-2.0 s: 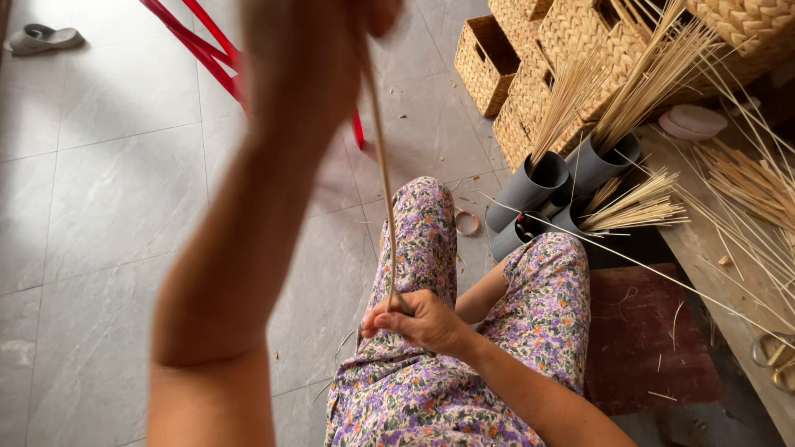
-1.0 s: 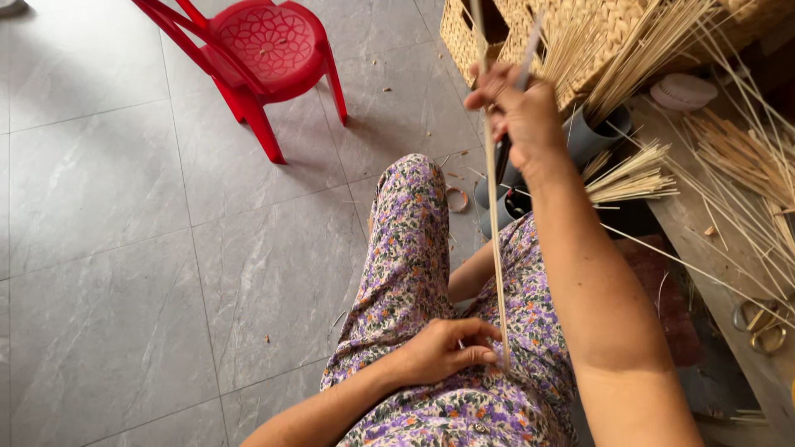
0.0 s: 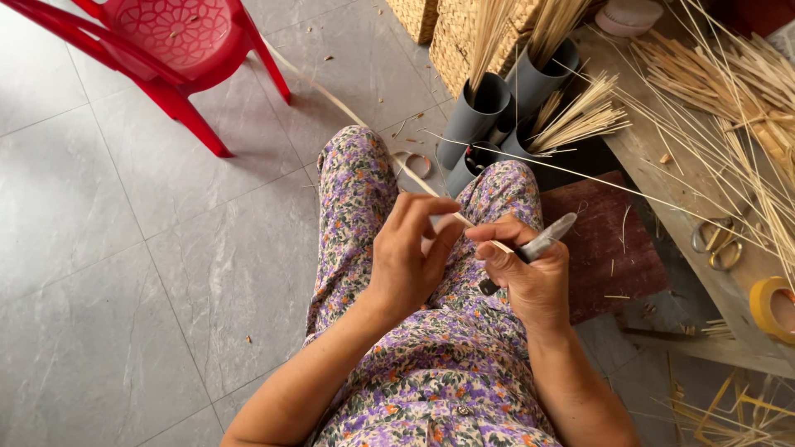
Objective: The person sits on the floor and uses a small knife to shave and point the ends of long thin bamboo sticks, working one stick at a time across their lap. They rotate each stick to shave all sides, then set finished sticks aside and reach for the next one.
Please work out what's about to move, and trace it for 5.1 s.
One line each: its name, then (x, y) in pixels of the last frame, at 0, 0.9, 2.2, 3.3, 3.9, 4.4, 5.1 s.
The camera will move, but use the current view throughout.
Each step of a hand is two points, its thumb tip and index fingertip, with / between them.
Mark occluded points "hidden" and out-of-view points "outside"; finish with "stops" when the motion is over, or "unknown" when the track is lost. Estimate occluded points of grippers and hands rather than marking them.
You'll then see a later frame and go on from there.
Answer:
long thin bamboo strip: (360, 122) (330, 120) (326, 123) (327, 120) (366, 121) (413, 161) (372, 144)
small knife with dark handle: (530, 251) (511, 292) (512, 294) (494, 270) (470, 294) (426, 213) (383, 135)
left hand: (455, 227)/(447, 210) (490, 252)/(513, 209) (485, 262)/(513, 232) (476, 253)/(480, 236) (463, 257)/(478, 250) (463, 434)/(476, 421) (373, 190)/(401, 193)
right hand: (480, 248)/(475, 235) (526, 280)/(510, 229) (529, 280)/(513, 243) (500, 246)/(486, 228) (456, 247)/(451, 238) (416, 188)/(414, 172) (372, 130)/(376, 109)

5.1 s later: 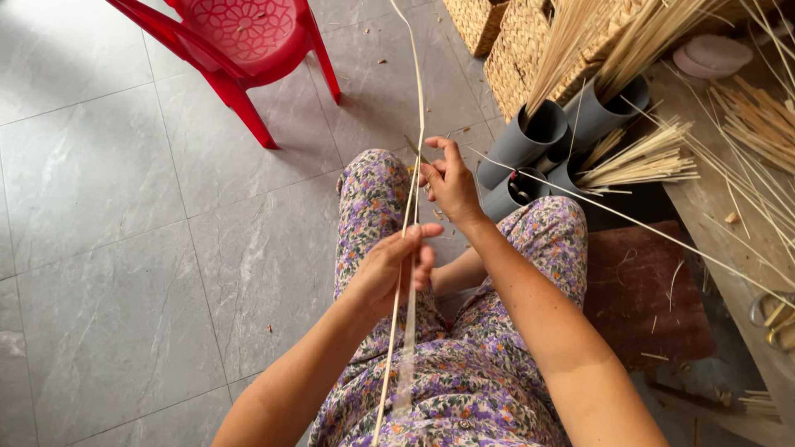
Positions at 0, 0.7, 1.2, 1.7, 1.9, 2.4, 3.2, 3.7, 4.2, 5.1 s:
long thin bamboo strip: (416, 176) (380, 147) (403, 140) (399, 159) (391, 180) (380, 201) (388, 210) (380, 206) (380, 226) (378, 226)
small knife with dark handle: (429, 166) (407, 171) (422, 151) (406, 180) (415, 156) (406, 171) (439, 149) (413, 165) (454, 124) (457, 127)
left hand: (412, 225)/(439, 230) (351, 299)/(362, 313) (316, 340)/(335, 341) (385, 196)/(395, 206) (366, 244)/(376, 255) (349, 247)/(373, 257) (343, 285)/(362, 293) (373, 210)/(385, 217) (347, 290)/(361, 299) (353, 269)/(365, 274)
right hand: (418, 160)/(425, 138) (388, 142)/(380, 126) (404, 134)/(400, 120) (398, 179)/(391, 163) (407, 159)/(401, 147) (395, 177)/(392, 163) (423, 138)/(418, 129) (401, 173)/(394, 159) (442, 117)/(435, 107) (445, 122)/(439, 114)

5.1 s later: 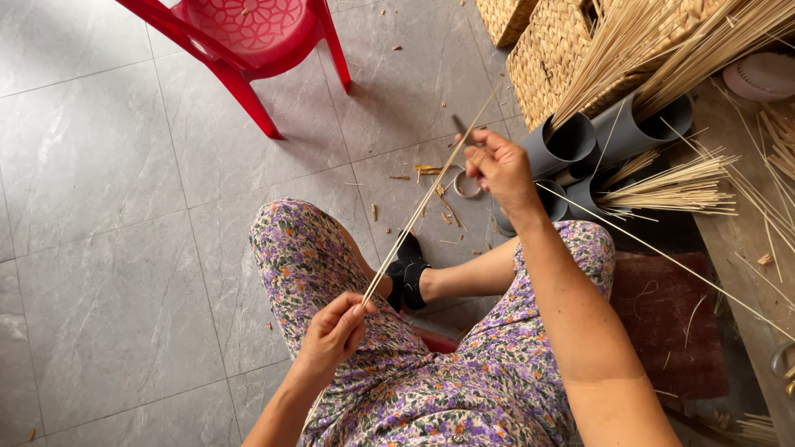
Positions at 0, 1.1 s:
long thin bamboo strip: (388, 261) (372, 275)
small knife with dark handle: (479, 155) (581, 119)
left hand: (359, 307)/(372, 312) (281, 360)/(292, 373)
right hand: (467, 150)/(460, 140) (570, 83)/(562, 75)

